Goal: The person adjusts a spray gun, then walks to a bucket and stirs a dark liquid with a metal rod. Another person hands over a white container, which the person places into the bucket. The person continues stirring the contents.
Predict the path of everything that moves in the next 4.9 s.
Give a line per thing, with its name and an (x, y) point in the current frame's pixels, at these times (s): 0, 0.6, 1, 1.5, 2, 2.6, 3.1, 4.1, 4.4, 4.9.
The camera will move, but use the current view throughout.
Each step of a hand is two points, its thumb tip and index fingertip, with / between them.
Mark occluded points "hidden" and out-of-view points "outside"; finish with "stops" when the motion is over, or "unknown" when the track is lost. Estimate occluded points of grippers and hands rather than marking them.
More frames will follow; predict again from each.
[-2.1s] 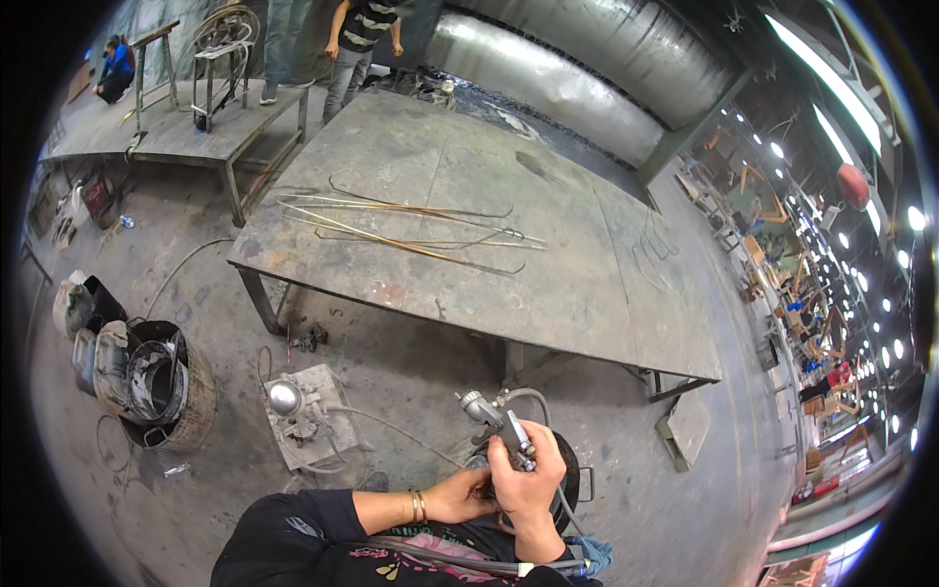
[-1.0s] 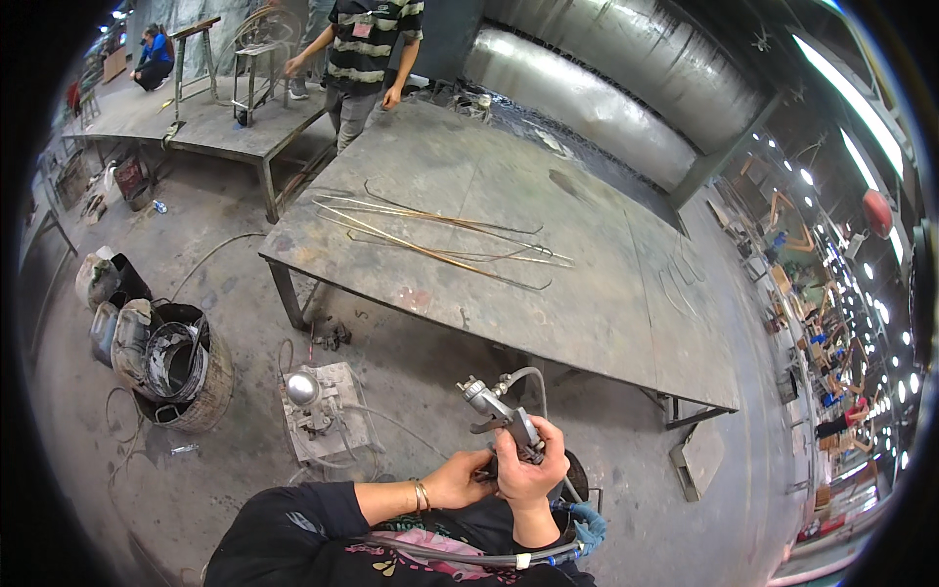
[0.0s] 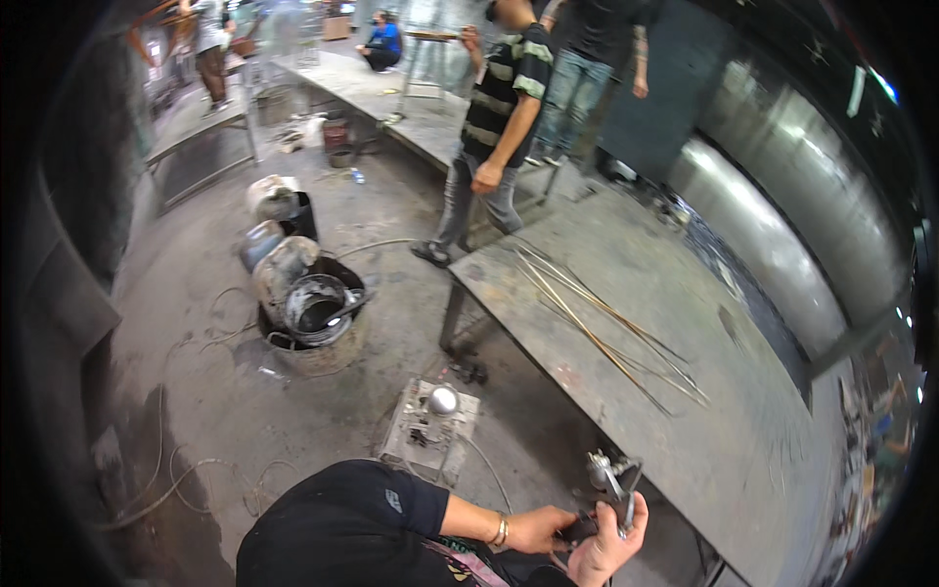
metal spray gun with hose: (612, 489) (610, 484) (614, 481) (592, 466) (586, 474) (682, 510) (702, 542) (766, 586) stops
left hand: (566, 550)/(573, 534) (567, 543)/(574, 527) (566, 541)/(572, 525) (545, 530)/(559, 516) (546, 536)/(558, 524) (625, 572)/(660, 569) outside outside outside outside
right hand: (604, 503)/(632, 492) (597, 497)/(627, 490) (600, 496)/(628, 494) (589, 483)/(613, 479) (565, 492)/(598, 463) (656, 514)/(663, 502) (682, 569)/(691, 557) outside stops

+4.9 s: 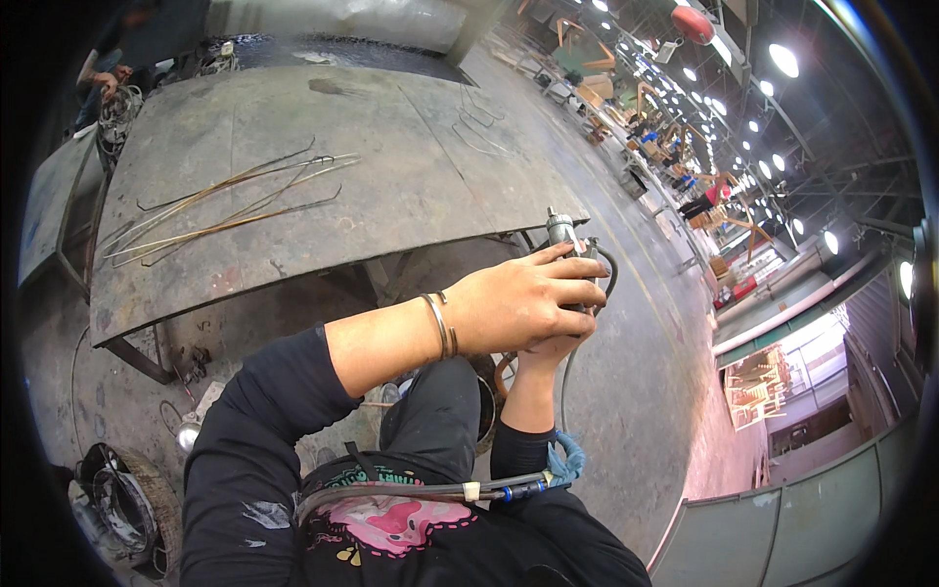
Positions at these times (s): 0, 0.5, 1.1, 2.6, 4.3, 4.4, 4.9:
metal spray gun with hose: (574, 247) (579, 258) (596, 285) (592, 302) (558, 305) (555, 307) (462, 353)
left hand: (550, 338)/(593, 329) (552, 345)/(596, 337) (568, 362)/(609, 356) (179, 405)/(175, 415) (179, 406)/(177, 416) (179, 406)/(176, 414) (393, 419)/(413, 387)
right hand: (571, 286)/(567, 261) (576, 296)/(571, 270) (584, 326)/(586, 298) (599, 318)/(601, 292) (570, 316)/(554, 305) (560, 319)/(547, 308) (454, 364)/(471, 339)

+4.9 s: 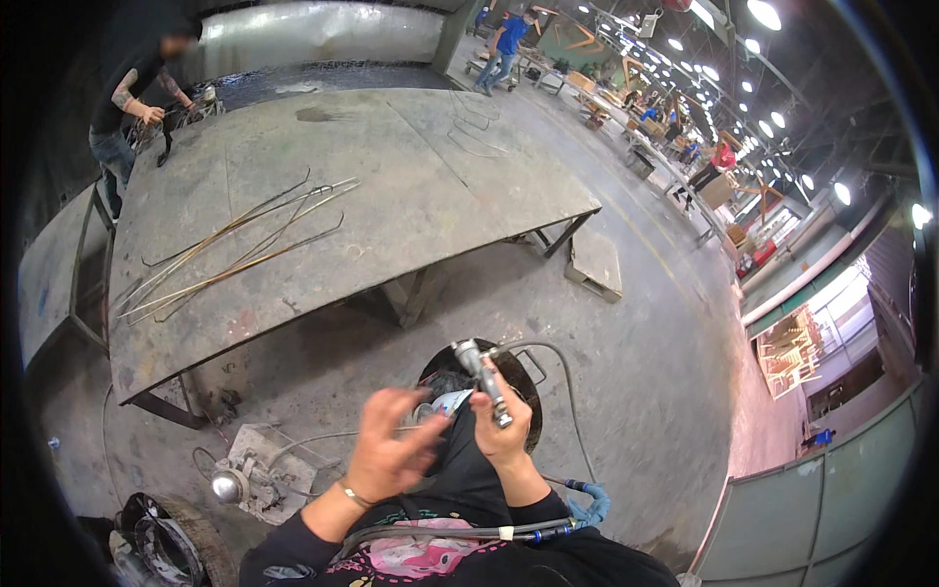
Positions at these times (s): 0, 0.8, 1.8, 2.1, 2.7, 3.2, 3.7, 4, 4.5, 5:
metal spray gun with hose: (483, 379) (464, 390) (588, 292) (582, 286) (584, 284) (579, 281) (568, 279) (523, 287) (406, 323) (368, 347)
left hand: (419, 453)/(434, 422) (475, 453)/(518, 438) (232, 468)/(211, 452) (218, 461)/(212, 470) (214, 462)/(210, 470) (216, 460)/(211, 469) (218, 460)/(212, 467) (217, 463)/(211, 469) (213, 465)/(210, 474) (198, 465)/(189, 465)
right hand: (475, 391)/(490, 362) (467, 433)/(476, 397) (593, 298)/(583, 284) (588, 292)/(571, 292) (588, 291)/(583, 275) (585, 289)/(570, 285) (574, 286)/(555, 292) (524, 288)/(520, 283) (394, 331)/(404, 307) (358, 355)/(367, 332)

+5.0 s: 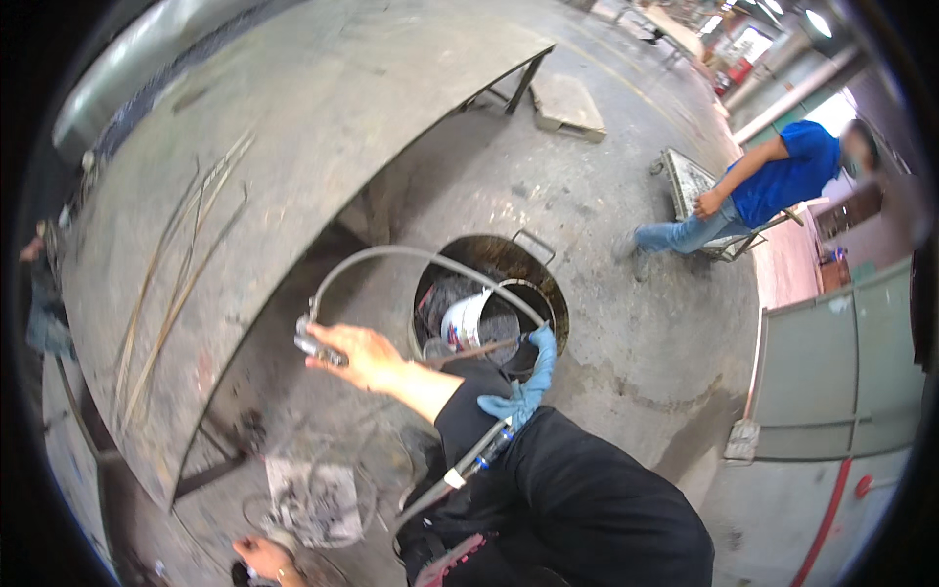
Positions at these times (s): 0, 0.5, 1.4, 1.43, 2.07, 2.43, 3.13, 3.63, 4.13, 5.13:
metal spray gun with hose: (317, 346) (331, 311) (359, 275) (358, 274) (339, 283) (339, 286) (333, 289) (299, 472) (286, 457) (288, 471)
right hand: (310, 365)/(309, 326) (338, 330)/(329, 288) (341, 282)/(366, 283) (340, 282)/(366, 284) (318, 293)/(349, 286) (319, 297)/(349, 286) (317, 301)/(344, 298) (285, 458)/(322, 471) (273, 443)/(304, 462) (272, 455)/(308, 476)

